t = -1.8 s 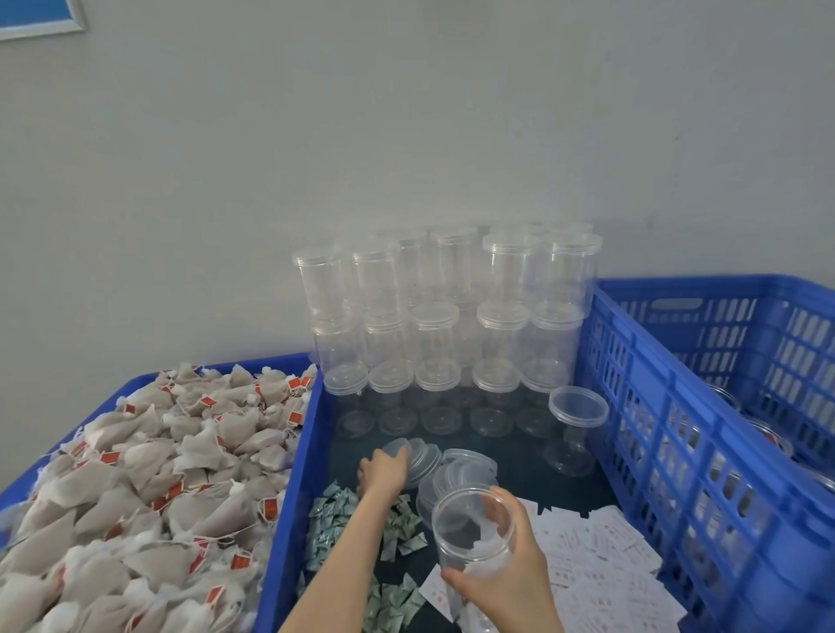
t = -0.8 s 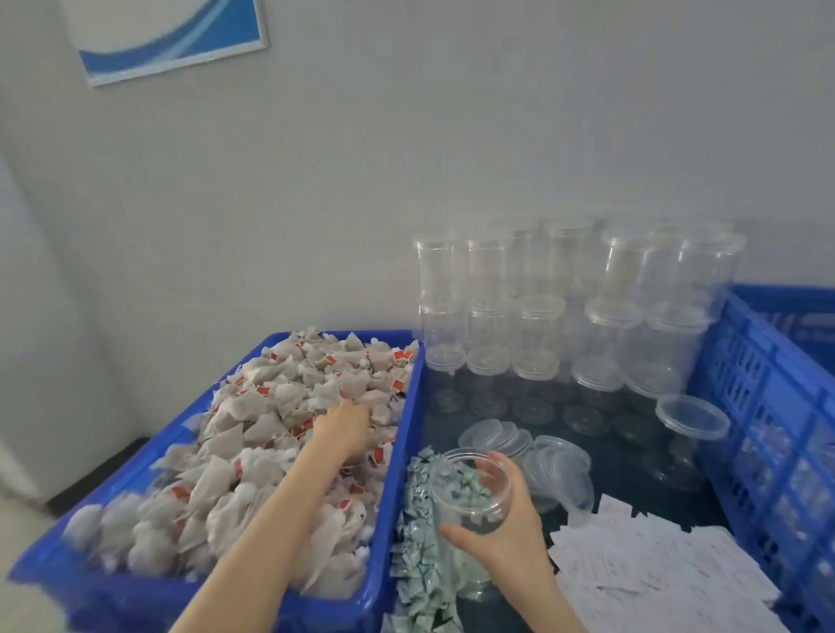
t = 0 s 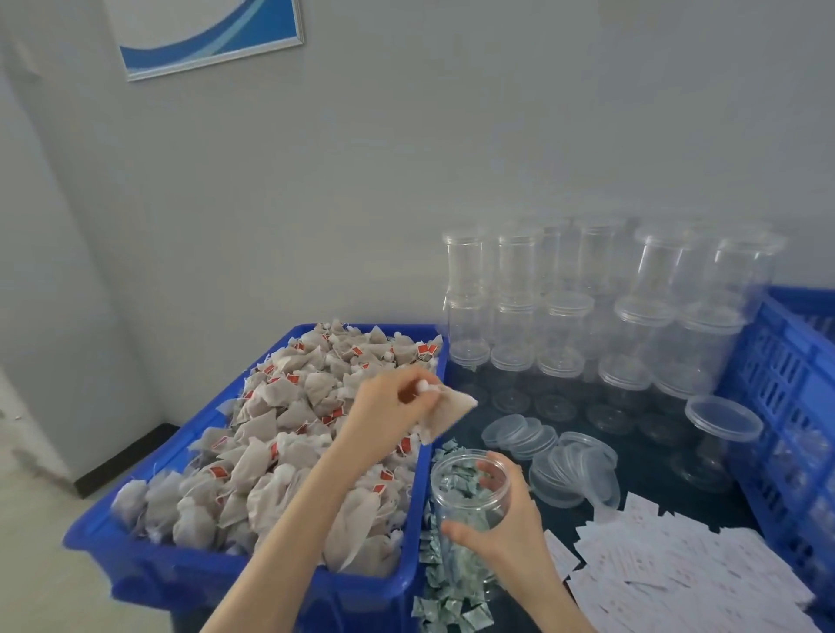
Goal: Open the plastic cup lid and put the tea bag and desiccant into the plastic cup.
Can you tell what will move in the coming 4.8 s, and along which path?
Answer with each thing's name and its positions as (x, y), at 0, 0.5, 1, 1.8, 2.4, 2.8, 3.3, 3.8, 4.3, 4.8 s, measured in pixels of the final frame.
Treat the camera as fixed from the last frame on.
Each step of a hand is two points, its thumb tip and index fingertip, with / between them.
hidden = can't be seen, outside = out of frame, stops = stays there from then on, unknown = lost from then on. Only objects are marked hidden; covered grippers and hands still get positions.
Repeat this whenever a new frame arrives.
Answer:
white tea bag: (445, 409) (474, 500) hidden hidden hidden hidden hidden hidden hidden hidden
white tea bag: hidden hidden hidden (423, 407) (476, 509) hidden hidden hidden hidden hidden
white tea bag: hidden hidden hidden hidden hidden hidden hidden (402, 413) (354, 378) (475, 444)
left hand: (437, 392)/(443, 387) (488, 474)/(496, 478) (346, 446)/(363, 434) (419, 382)/(429, 373) (444, 417)/(455, 412) (407, 459)/(414, 456) (402, 468)/(407, 467) (394, 402)/(396, 410) (354, 366)/(355, 374) (480, 437)/(478, 430)
right hand: (436, 535)/(473, 457) (445, 538)/(480, 460) (438, 547)/(475, 460) (437, 542)/(472, 458) (444, 527)/(480, 451) (447, 527)/(485, 449) (453, 535)/(485, 455) (437, 542)/(475, 457) (428, 540)/(468, 457) (439, 534)/(470, 460)

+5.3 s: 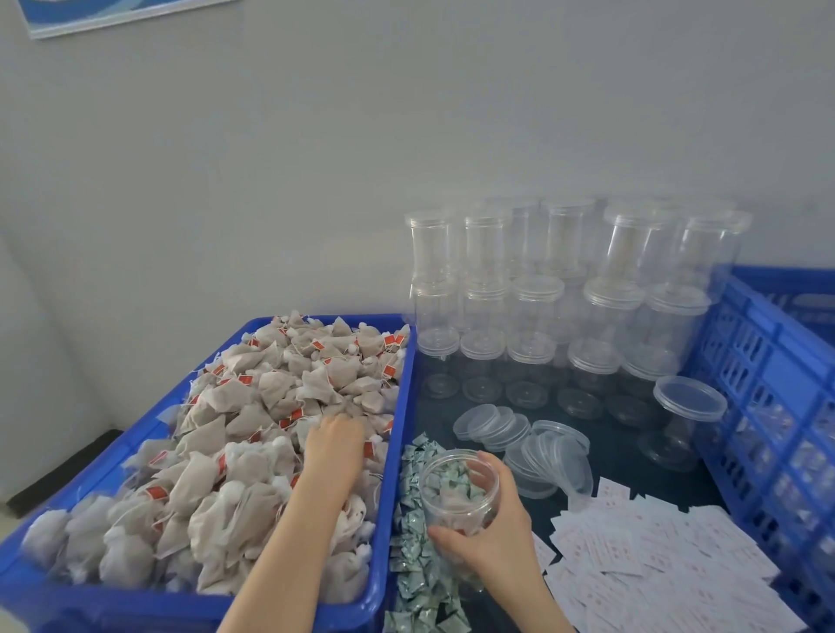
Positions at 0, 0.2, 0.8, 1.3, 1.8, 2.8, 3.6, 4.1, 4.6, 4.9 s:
clear plastic cup: (459, 514) (460, 518) (455, 516) (446, 516) (459, 514) (462, 508) (457, 513) (460, 507) (501, 506) (537, 516)
white tea bag: hidden hidden (362, 408) (450, 456) (461, 499) (463, 494) (460, 498) (463, 493) hidden hidden
white tea bag: hidden hidden hidden hidden hidden hidden (342, 425) (401, 395) (504, 485) (536, 506)
left hand: (348, 435)/(360, 423) (321, 435)/(330, 428) (360, 385)/(363, 370) (437, 445)/(447, 438) (390, 419)/(408, 415) (340, 442)/(352, 434) (353, 387)/(338, 383) (392, 362)/(397, 353) (506, 482)/(521, 475) (535, 500)/(548, 514)
right hand: (422, 545)/(462, 457) (422, 552)/(462, 460) (420, 548)/(457, 462) (413, 537)/(443, 465) (422, 546)/(461, 461) (428, 532)/(464, 454) (423, 538)/(464, 456) (425, 532)/(465, 449) (458, 521)/(501, 446) (492, 537)/(531, 452)

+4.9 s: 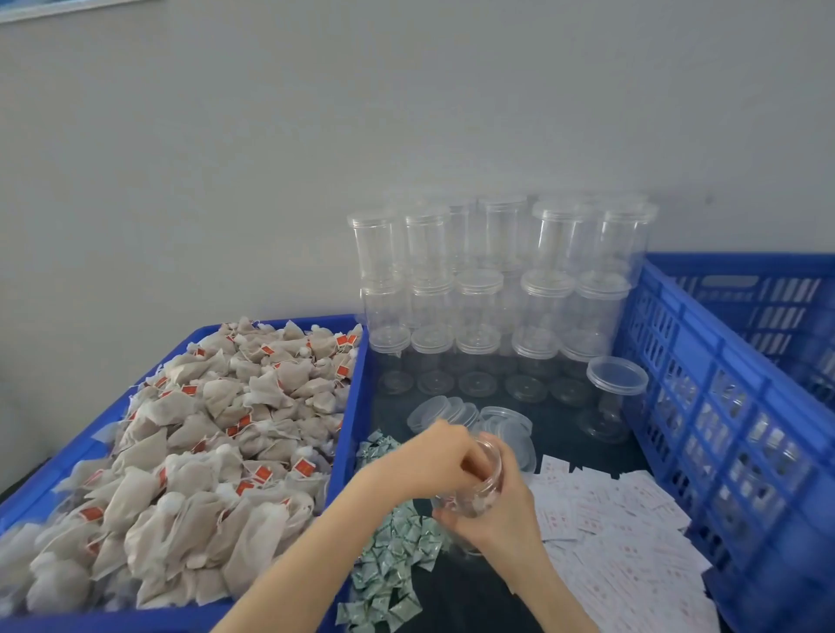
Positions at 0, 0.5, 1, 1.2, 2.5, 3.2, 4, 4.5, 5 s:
clear plastic cup: (472, 495) (529, 506) (608, 514) (602, 518) (603, 510) (640, 504) (615, 505) (613, 503) (607, 502)
white tea bag: (474, 486) (535, 497) (618, 507) (612, 510) (616, 503) (655, 496) (631, 499) (630, 498) hidden
small green desiccant packet: hidden hidden hidden hidden (600, 494) (635, 489) (613, 491) (612, 491) hidden
white printed paper slip: hidden hidden hidden hidden hidden hidden (556, 516) (556, 460) (609, 488)
left hand: (472, 480)/(485, 492) (533, 490)/(529, 503) (453, 468)/(456, 465) (426, 490)/(431, 482) (533, 444)/(543, 440) (566, 528)/(553, 498) (562, 523)/(556, 524) (567, 447)/(570, 442) (611, 484)/(602, 492)
right hand: (431, 518)/(467, 436) (495, 529)/(527, 450) (564, 525)/(621, 464) (557, 534)/(611, 468) (561, 532)/(609, 454) (594, 517)/(651, 451) (573, 525)/(622, 454) (569, 518)/(625, 452) (566, 531)/(607, 448)

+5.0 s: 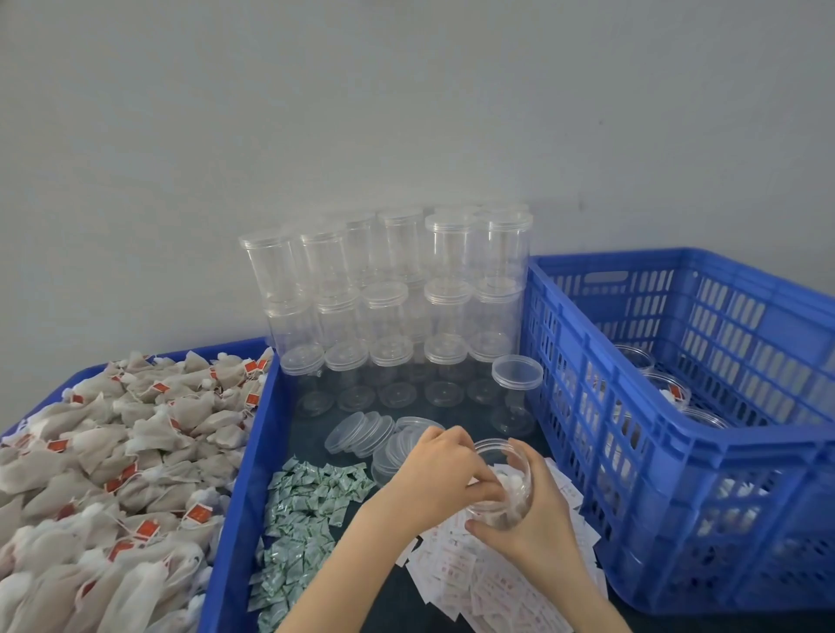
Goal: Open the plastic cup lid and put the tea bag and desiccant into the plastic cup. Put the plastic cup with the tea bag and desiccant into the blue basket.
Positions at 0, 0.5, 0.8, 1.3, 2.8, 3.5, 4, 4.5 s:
clear plastic cup: (498, 499) (499, 460) (506, 440) (524, 379) (585, 334) hidden hidden hidden
white printed paper slip: (502, 484) (501, 455) (501, 433) (528, 357) hidden hidden hidden hidden
left hand: (502, 480)/(498, 489) (515, 481)/(478, 387) (529, 458)/(470, 358) (526, 396)/(483, 313) (519, 385)/(541, 372) (496, 375)/(514, 366) (457, 370)/(475, 359) (415, 373)/(431, 364)
right hand: (463, 533)/(498, 446) (468, 492)/(508, 409) (488, 426)/(510, 368) (489, 360)/(512, 289) (553, 312)/(579, 297) unknown

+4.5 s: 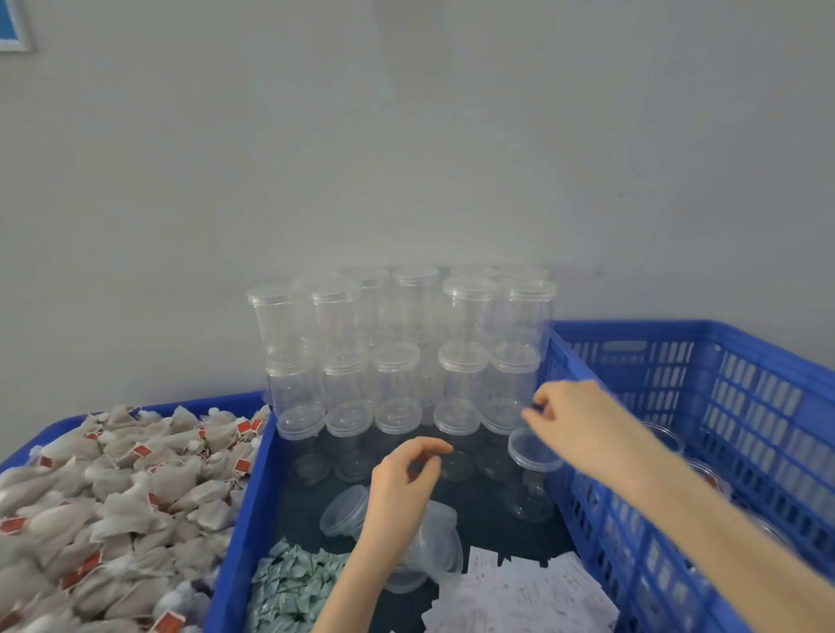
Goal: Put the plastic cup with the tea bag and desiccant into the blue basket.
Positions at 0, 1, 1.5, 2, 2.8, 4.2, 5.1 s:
clear plastic cup: (532, 480) (531, 485) (466, 500) (428, 528) (426, 515) (419, 584) (419, 573)
clear plastic lid: (535, 448) (538, 457) (465, 456) (415, 469) (417, 468) (423, 503) (405, 529)
left hand: (432, 457)/(452, 450) (413, 496)/(431, 490) (457, 502)/(426, 431) (437, 503)/(402, 415) (453, 472)/(412, 434) (460, 513)/(421, 433) (436, 504)/(378, 471)
right hand: (527, 407)/(546, 420) (518, 481)/(541, 470) (446, 498)/(475, 449) (398, 552)/(440, 436) (387, 519)/(418, 479) (377, 568)/(428, 495) (394, 591)/(426, 510)

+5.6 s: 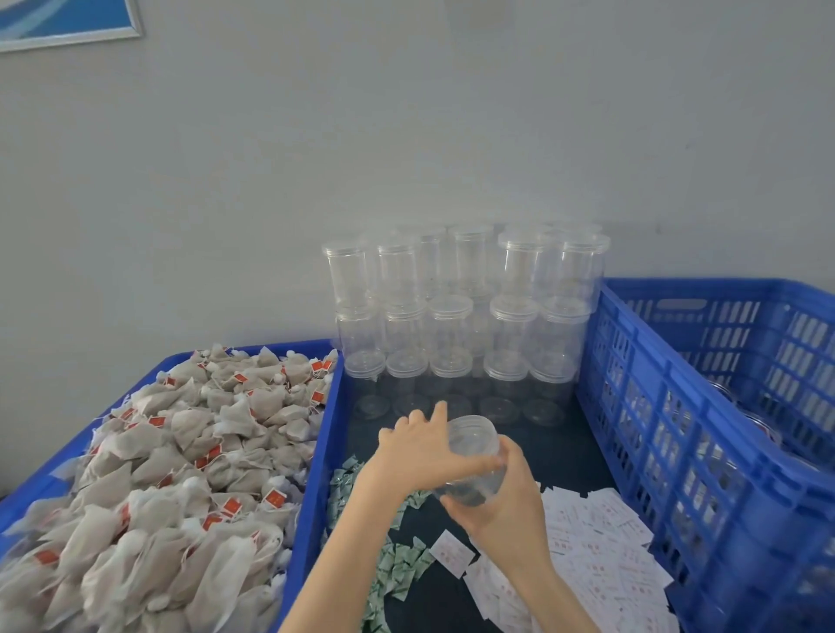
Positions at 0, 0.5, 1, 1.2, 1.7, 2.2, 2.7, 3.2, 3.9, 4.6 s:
clear plastic cup: (472, 482) (465, 472) (460, 471) (461, 464) (474, 458) (458, 468) (404, 476) (375, 496) (348, 490) (354, 485)
clear plastic lid: (468, 439) (460, 445) (455, 435) (439, 398) (403, 417) (398, 431) (385, 431) stops
white tea bag: hidden hidden hidden hidden hidden hidden hidden hidden (282, 388) (360, 441)
left hand: (500, 466)/(455, 399) (486, 491)/(474, 392) (461, 479)/(477, 400) (463, 396)/(425, 384) (421, 411)/(390, 399) (406, 417)/(394, 427) (321, 401)/(326, 391) (299, 443)/(303, 437) (269, 379)/(272, 374) (351, 423)/(356, 415)
right hand: (437, 500)/(481, 438) (423, 481)/(467, 425) (430, 482)/(466, 424) (428, 485)/(476, 427) (443, 477)/(485, 424) (426, 496)/(464, 431) (372, 511)/(409, 439) (344, 534)/(383, 456) (315, 520)/(356, 450) (322, 504)/(362, 439)

